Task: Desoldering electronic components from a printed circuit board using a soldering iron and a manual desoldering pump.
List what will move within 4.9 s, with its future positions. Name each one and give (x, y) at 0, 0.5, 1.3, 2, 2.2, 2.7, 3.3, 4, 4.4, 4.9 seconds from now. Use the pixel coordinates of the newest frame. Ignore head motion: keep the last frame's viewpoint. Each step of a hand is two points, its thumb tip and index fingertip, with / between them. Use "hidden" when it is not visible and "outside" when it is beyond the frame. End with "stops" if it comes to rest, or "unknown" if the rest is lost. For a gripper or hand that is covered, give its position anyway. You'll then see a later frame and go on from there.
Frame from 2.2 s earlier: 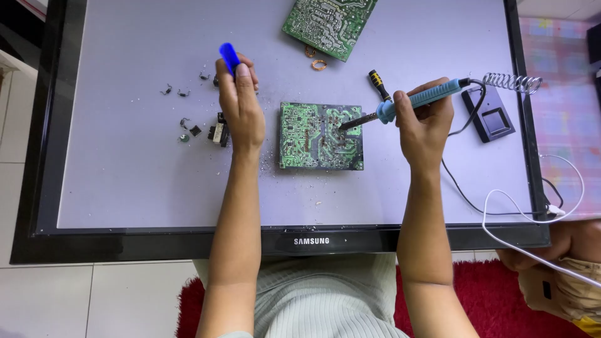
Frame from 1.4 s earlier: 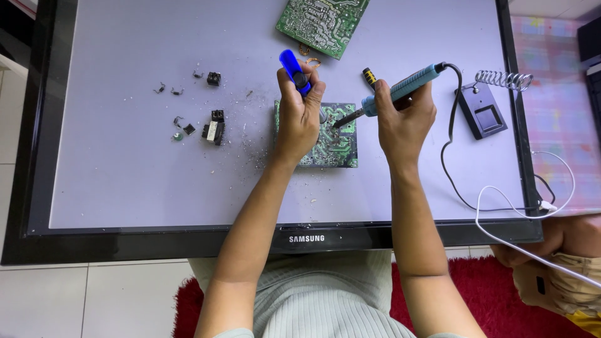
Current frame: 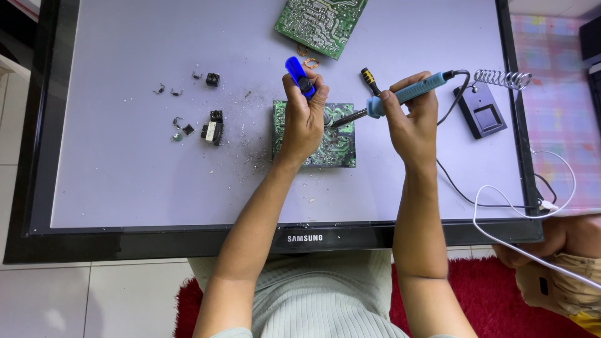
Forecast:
light blue soldering iron: (391, 100) (400, 101) (388, 93) (392, 102) (393, 102) (390, 104) (400, 101) (394, 107) (398, 112) (400, 109)
blue desoldering pump: (307, 90) (326, 96) (288, 105) (308, 96) (304, 95) (295, 96) (304, 95) (307, 98) (319, 100) (322, 103)
left hand: (321, 87)/(314, 77) (338, 93)/(338, 87) (272, 86)/(300, 113) (307, 91)/(321, 94) (304, 90)/(319, 96) (310, 91)/(304, 81) (317, 90)/(311, 80) (322, 91)/(316, 83) (334, 95)/(330, 87) (337, 99)/(335, 94)
right hand: (386, 89)/(395, 93) (400, 88)/(410, 87) (385, 83)/(398, 78) (396, 87)/(402, 84) (398, 87)/(405, 83) (395, 89)/(402, 84) (410, 84)/(424, 83) (399, 90)/(410, 91) (404, 94)/(416, 94) (409, 90)/(417, 90)

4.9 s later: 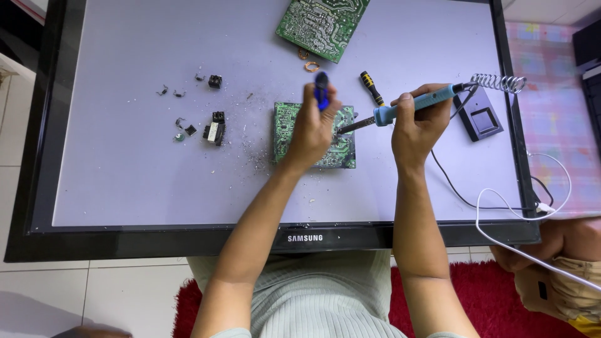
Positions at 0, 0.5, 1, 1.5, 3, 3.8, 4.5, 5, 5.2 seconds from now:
light blue soldering iron: (398, 110) (384, 111) (374, 107) (378, 108) (357, 106) (356, 108) (357, 106) (360, 109) (363, 110)
blue desoldering pump: (322, 103) (283, 110) (292, 97) (275, 94) (265, 91) (264, 91) (259, 89) (268, 90) (272, 91)
left hand: (337, 100)/(335, 95) (262, 92)/(291, 114) (292, 88)/(308, 97) (273, 84)/(287, 85) (261, 79)/(275, 82) (260, 79)/(275, 82) (275, 84)/(266, 71) (283, 85)/(275, 71) (286, 86)/(279, 74)
right hand: (407, 91)/(415, 91) (390, 92)/(396, 93) (381, 93)/(387, 92) (387, 92)/(395, 94) (368, 92)/(376, 95) (363, 95)/(373, 94) (365, 98)/(377, 95) (371, 104)/(380, 98) (374, 102)/(382, 97)

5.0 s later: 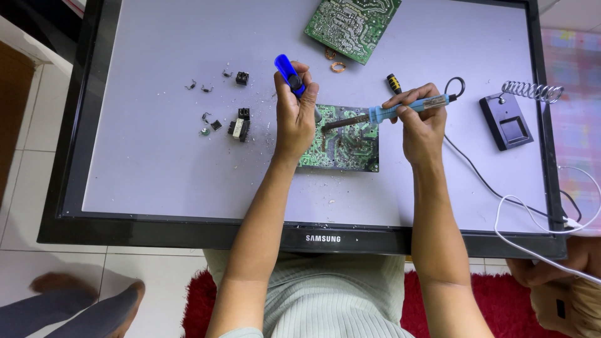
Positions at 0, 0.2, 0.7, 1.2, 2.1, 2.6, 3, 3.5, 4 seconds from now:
blue desoldering pump: (298, 89) (301, 90) (307, 92) (305, 106) (313, 97) (297, 88) (297, 86) (306, 85) (314, 87)
left hand: (312, 84)/(306, 71) (315, 86)/(309, 74) (319, 85)/(320, 76) (287, 87)/(314, 112) (316, 88)/(329, 93) (311, 84)/(308, 73) (311, 80)/(305, 67) (319, 80)/(316, 69) (327, 84)/(326, 73)

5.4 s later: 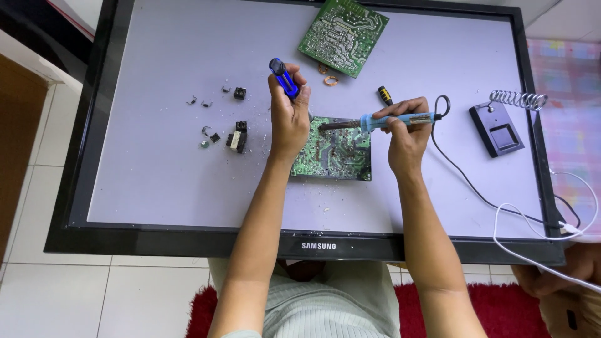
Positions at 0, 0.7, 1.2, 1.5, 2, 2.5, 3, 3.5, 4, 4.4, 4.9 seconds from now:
light blue soldering iron: (378, 122) (377, 119) (377, 119) (377, 119) (378, 118) (377, 101) (368, 92) (363, 96) (356, 102) (356, 104) (368, 101)
blue desoldering pump: (292, 92) (292, 95) (275, 103) (284, 95) (273, 86) (280, 82) (285, 87) (286, 90) (286, 90) (286, 90) (292, 91)
left hand: (303, 87)/(297, 72) (299, 81)/(299, 72) (263, 81)/(288, 102) (286, 82)/(300, 90) (274, 76)/(287, 74) (291, 76)/(281, 62) (297, 80)/(287, 69) (297, 83)/(289, 73) (296, 84)/(287, 73) (298, 83)/(289, 73) (305, 86)/(297, 78)
right hand: (388, 116)/(398, 113) (389, 108)/(397, 109) (389, 108)/(396, 110) (388, 108)/(395, 109) (391, 106)/(399, 109) (383, 80)/(394, 86) (375, 70)/(381, 72) (366, 74)/(377, 80) (354, 88)/(367, 89) (353, 94)/(359, 93) (366, 88)/(376, 82)

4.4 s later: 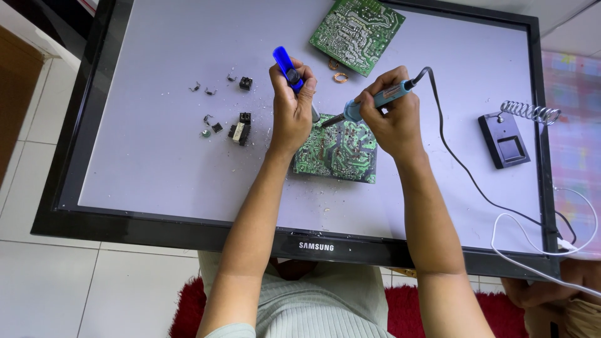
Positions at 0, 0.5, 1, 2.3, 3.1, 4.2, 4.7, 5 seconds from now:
light blue soldering iron: (367, 105) (380, 103) (383, 95) (376, 99) (383, 97) (387, 95) (382, 97) (381, 97)
blue desoldering pump: (297, 84) (303, 87) (318, 94) (289, 84) (283, 83) (318, 95) (286, 86) (290, 96)
left hand: (309, 79)/(301, 67) (316, 82)/(309, 73) (332, 92)/(328, 83) (291, 73)/(303, 85) (302, 77)/(291, 65) (331, 93)/(327, 85) (295, 75)/(298, 77) (280, 77)/(299, 99)
right hand: (365, 94)/(372, 94) (379, 90)/(391, 84) (387, 76)/(403, 77) (374, 82)/(390, 85) (393, 70)/(405, 88) (393, 69)/(405, 79) (385, 72)/(400, 81) (381, 74)/(396, 81)

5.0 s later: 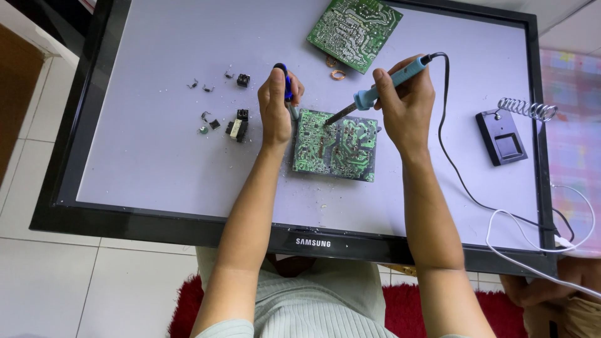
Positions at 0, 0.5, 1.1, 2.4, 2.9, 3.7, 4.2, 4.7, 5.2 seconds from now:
blue desoldering pump: (286, 92) (291, 82) (277, 79) (289, 82) (291, 90) (302, 82) (284, 82) (294, 81) (300, 83)
left hand: (276, 73)/(296, 95) (293, 73)/(305, 79) (297, 73)/(286, 59) (304, 76)/(299, 66) (287, 74)/(301, 93) (305, 78)/(314, 76) (297, 74)/(297, 73) (310, 76)/(301, 68) (315, 79)/(308, 71)
right hand: (376, 70)/(392, 77) (385, 66)/(397, 74) (383, 70)/(398, 73) (384, 77)/(395, 77) (381, 77)/(391, 77) (390, 63)/(403, 76) (396, 64)/(408, 80) stops

